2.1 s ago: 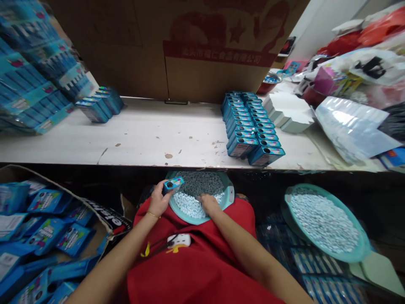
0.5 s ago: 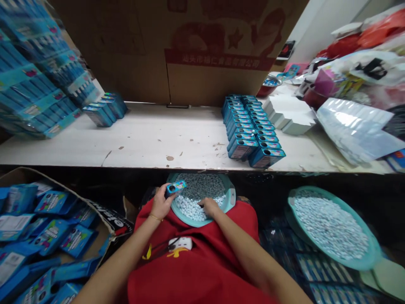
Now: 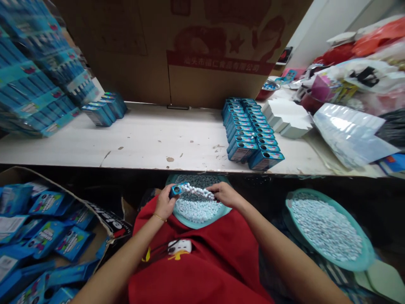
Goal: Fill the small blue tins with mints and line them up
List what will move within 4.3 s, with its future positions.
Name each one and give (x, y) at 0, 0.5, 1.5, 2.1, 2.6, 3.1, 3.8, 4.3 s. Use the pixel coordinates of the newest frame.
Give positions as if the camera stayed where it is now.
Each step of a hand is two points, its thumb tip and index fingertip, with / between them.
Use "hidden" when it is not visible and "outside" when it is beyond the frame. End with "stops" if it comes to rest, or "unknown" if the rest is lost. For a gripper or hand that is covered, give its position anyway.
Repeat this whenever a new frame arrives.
small blue mint tin: (179, 190) (179, 192) (178, 192) (177, 193) (227, 160) (245, 160) stops
narrow metal scoop: (200, 193) (193, 191) (198, 195) (201, 195) (201, 205) (201, 206) (200, 209) (200, 210)
left hand: (177, 195)/(176, 186) (178, 197)/(179, 187) (176, 197)/(175, 187) (174, 199)/(175, 189) (227, 165)/(226, 153) unknown
right hand: (215, 196)/(202, 193) (207, 189)/(203, 191) (212, 199)/(203, 196) (218, 195)/(210, 194) (213, 210)/(205, 208) (213, 210)/(205, 206) (207, 211)/(206, 209) (206, 212)/(204, 210)

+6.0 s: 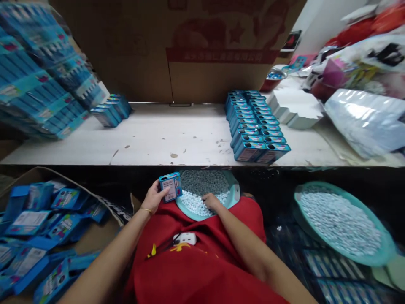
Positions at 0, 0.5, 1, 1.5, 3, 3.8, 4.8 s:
small blue mint tin: (170, 186) (185, 180) (187, 185) (191, 184) (190, 182) (185, 180) (187, 182)
narrow metal scoop: hidden (210, 184) (195, 182) (213, 183) (206, 183) (202, 199) (201, 181)
left hand: (169, 187)/(166, 179) (184, 186)/(181, 177) (187, 190)/(188, 181) (187, 190)/(188, 181) (185, 188)/(186, 179) (182, 185)/(181, 176) (185, 187)/(184, 178)

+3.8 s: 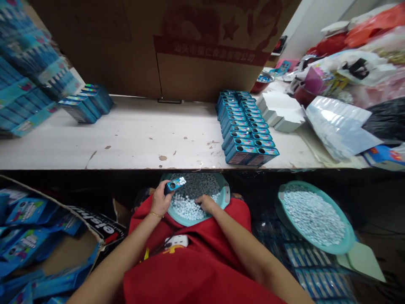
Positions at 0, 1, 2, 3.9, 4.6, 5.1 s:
small blue mint tin: (175, 185) (179, 186) (178, 185) (179, 190) (172, 185) (177, 167)
narrow metal scoop: (193, 203) (193, 188) (197, 192) (189, 188) hidden hidden
left hand: (172, 190)/(171, 181) (175, 193)/(175, 183) (175, 192)/(175, 182) (176, 196)/(177, 185) (164, 193)/(168, 181) (177, 174)/(170, 162)
right hand: (202, 205)/(195, 204) (207, 187)/(202, 189) (211, 194)/(201, 193) (203, 189)/(198, 190) unknown

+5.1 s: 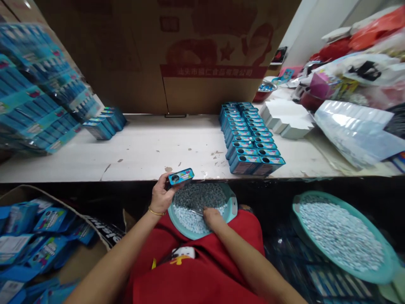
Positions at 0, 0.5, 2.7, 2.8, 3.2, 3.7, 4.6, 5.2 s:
small blue mint tin: (180, 178) (171, 199) (178, 156) stops
small blue mint tin: hidden hidden (91, 298) (87, 300) (77, 275) (133, 259) (161, 201) (182, 202)
narrow metal scoop: hidden (203, 214) (199, 211) (198, 212) (197, 212) (214, 191) (197, 206) (196, 200)
left hand: (180, 185)/(174, 174) (171, 207)/(167, 197) (93, 300)/(95, 271) (91, 295)/(92, 275) (65, 274)/(64, 249) (133, 269)/(137, 241) (158, 205)/(156, 195) (184, 206)/(183, 196)

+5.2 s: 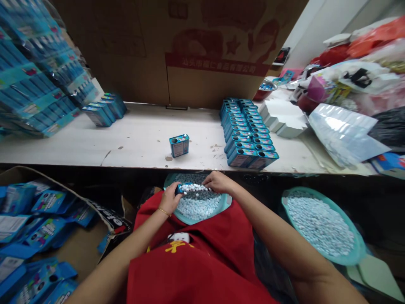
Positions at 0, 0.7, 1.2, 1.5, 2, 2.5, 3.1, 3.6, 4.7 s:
small blue mint tin: (181, 189) (174, 187) (173, 185) (177, 186) (181, 190) (172, 186) (178, 186) (180, 189) (174, 187)
narrow metal scoop: (195, 187) (199, 191) (200, 189) (201, 188) (190, 187) (196, 188) (201, 189) (187, 187) (195, 205)
left hand: (183, 193)/(182, 184) (173, 191)/(171, 183) (172, 190)/(169, 182) (177, 190)/(175, 182) (180, 194)/(180, 185) (171, 191)/(168, 183) (176, 191)/(174, 183) (179, 193)/(180, 184) (172, 192)/(170, 183)
right hand: (207, 187)/(202, 188) (210, 195)/(206, 195) unknown

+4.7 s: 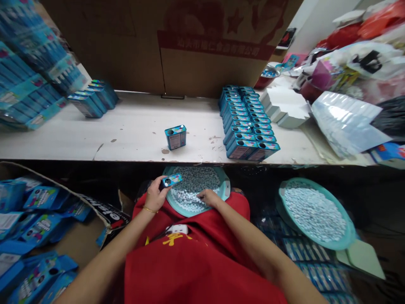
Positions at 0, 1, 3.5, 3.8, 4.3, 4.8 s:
small blue mint tin: (171, 181) (179, 184) (188, 135) stops
small blue mint tin: hidden hidden outside (46, 253) (84, 228) (153, 219)
narrow metal scoop: (192, 198) (187, 184) (193, 194) (191, 196) (191, 195) (194, 191)
left hand: (169, 186)/(167, 178) (178, 189)/(178, 180) (36, 268)/outside (62, 252)/(54, 245) (58, 237)/(72, 218) (148, 225)/(161, 212)
right hand: (203, 200)/(197, 200) (198, 182)/(198, 182) (198, 200)/(198, 196) (197, 202)/(196, 198) (198, 200)/(194, 196) (202, 196)/(197, 191)

